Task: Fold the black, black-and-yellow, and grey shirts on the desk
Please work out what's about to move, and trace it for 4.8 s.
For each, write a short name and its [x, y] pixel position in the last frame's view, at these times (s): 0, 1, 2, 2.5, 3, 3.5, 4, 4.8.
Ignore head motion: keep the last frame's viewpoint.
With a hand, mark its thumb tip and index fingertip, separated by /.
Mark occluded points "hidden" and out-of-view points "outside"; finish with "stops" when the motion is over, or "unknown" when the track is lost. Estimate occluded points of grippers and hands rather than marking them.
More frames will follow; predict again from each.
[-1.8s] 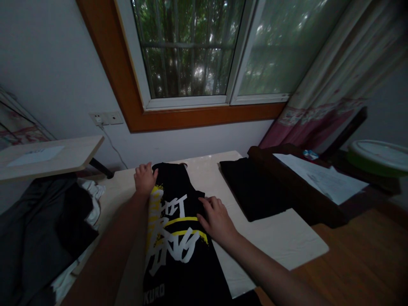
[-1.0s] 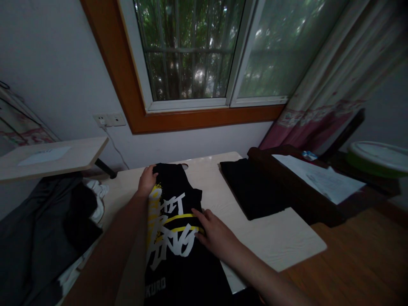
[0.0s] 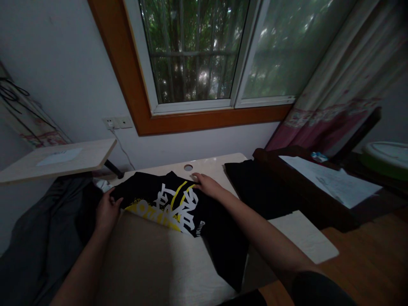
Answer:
black-and-yellow printed shirt: [190, 210] [187, 208] [194, 224] stops
left hand: [123, 196]/[116, 187] [118, 195]/[112, 188] [141, 179]/[141, 171] [161, 178]/[160, 170] [153, 172]/[150, 164] [177, 188]/[177, 176] [168, 174]/[164, 167] [144, 199]/[140, 191]
right hand: [195, 187]/[193, 177] [219, 195]/[221, 190] [204, 201]/[201, 190] [197, 208]/[193, 198] [200, 209]/[195, 199] [199, 210]/[195, 199] [200, 210]/[195, 199] [204, 206]/[200, 196]

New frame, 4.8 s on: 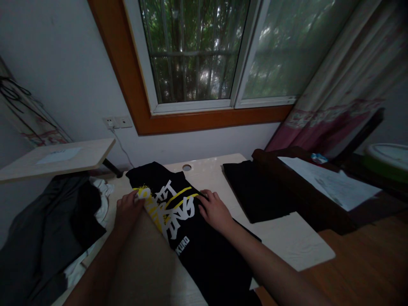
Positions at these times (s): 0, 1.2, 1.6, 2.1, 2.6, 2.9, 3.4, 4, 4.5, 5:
left hand: [142, 198]/[138, 191] [172, 201]/[174, 190] [186, 244]/[190, 222] [164, 223]/[165, 206] [156, 197]/[155, 188] [156, 199]/[155, 189] [156, 198]/[155, 189] [155, 199]/[155, 190] [155, 198]/[155, 189] [156, 191]/[159, 182]
right hand: [201, 206]/[197, 196] [210, 213]/[202, 209] [188, 204]/[183, 194] [203, 204]/[199, 192] [197, 201]/[194, 189] [166, 216]/[165, 199] [200, 209]/[197, 195] [201, 203]/[197, 192] [190, 184]/[188, 178] [193, 182]/[192, 177]

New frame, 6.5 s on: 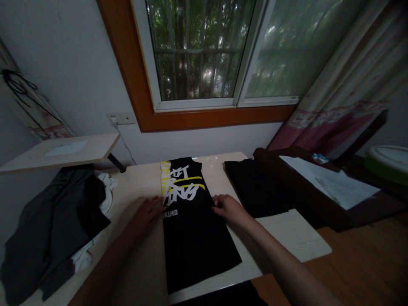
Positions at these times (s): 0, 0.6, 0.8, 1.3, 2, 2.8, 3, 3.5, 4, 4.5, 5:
black-and-yellow printed shirt: [191, 216] [192, 216] [192, 215] [192, 216] [192, 215] [192, 214] [191, 216] [192, 234] [182, 208] [183, 209] [186, 223]
left hand: [157, 214]/[167, 207] [156, 228]/[170, 223] [157, 228]/[172, 225] [159, 239]/[175, 234] [163, 233]/[177, 230] [164, 235]/[176, 229] [168, 237]/[177, 235] [163, 268]/[172, 268] [160, 203]/[160, 195] [164, 216]/[150, 195] [157, 227]/[158, 206]
right hand: [213, 208]/[216, 208] [217, 213]/[207, 199] [221, 217]/[210, 217] [224, 222]/[211, 215] [223, 222]/[217, 219] [222, 219]/[219, 219] [221, 223]/[218, 221] [241, 248]/[234, 244] [202, 191]/[202, 185] [206, 213]/[199, 195] [213, 222]/[205, 203]

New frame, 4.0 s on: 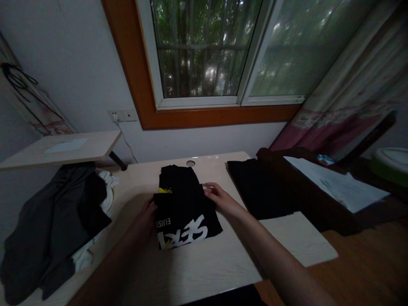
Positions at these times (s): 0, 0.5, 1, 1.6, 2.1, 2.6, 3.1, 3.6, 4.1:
black-and-yellow printed shirt: [185, 208] [185, 209] [189, 223] stops
left hand: [162, 202]/[162, 194] [166, 216]/[152, 194] [159, 227]/[160, 205] [149, 227]/[165, 222] [157, 202]/[161, 198] [162, 186]/[163, 182] [163, 189]/[162, 187] [163, 188]/[162, 183] [163, 189]/[163, 182]
right hand: [205, 191]/[205, 185] [209, 214]/[202, 195] [216, 223]/[208, 203] [211, 217]/[203, 218] [203, 191]/[203, 190] [201, 181]/[198, 178] [202, 182]/[203, 182] [201, 183]/[202, 174] [205, 180]/[204, 173]

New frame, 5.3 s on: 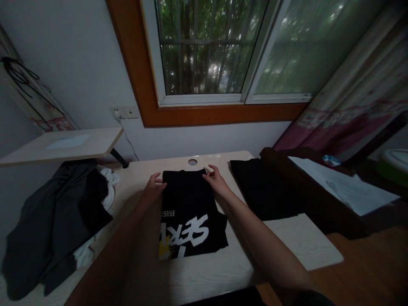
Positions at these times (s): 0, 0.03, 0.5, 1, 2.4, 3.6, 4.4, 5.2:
left hand: [167, 183]/[161, 175] [167, 186]/[161, 176] [165, 238]/[165, 209] unknown
right hand: [204, 175]/[208, 167] [204, 177]/[208, 168] [215, 220]/[210, 198] [224, 236]/[215, 215] [206, 176]/[202, 172] [196, 192]/[193, 180] [211, 186]/[209, 179] [212, 205]/[207, 191]

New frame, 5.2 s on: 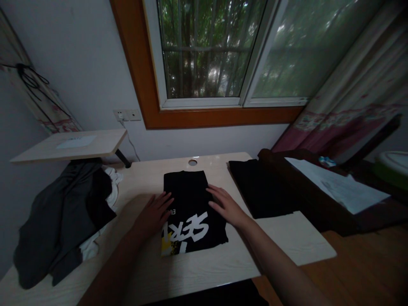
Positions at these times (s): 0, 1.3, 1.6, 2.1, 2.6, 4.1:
black-and-yellow printed shirt: [191, 212] [191, 212] [191, 212] [192, 212] [192, 213] [186, 196]
left hand: [170, 212]/[175, 199] [159, 233]/[169, 223] [161, 225]/[173, 222] [163, 239]/[175, 231] [165, 246]/[178, 245] [167, 193]/[160, 181]
right hand: [211, 202]/[207, 189] [222, 227]/[217, 222] [221, 226]/[217, 222] [222, 224]/[218, 221] [222, 223]/[218, 222] [200, 187]/[203, 175]

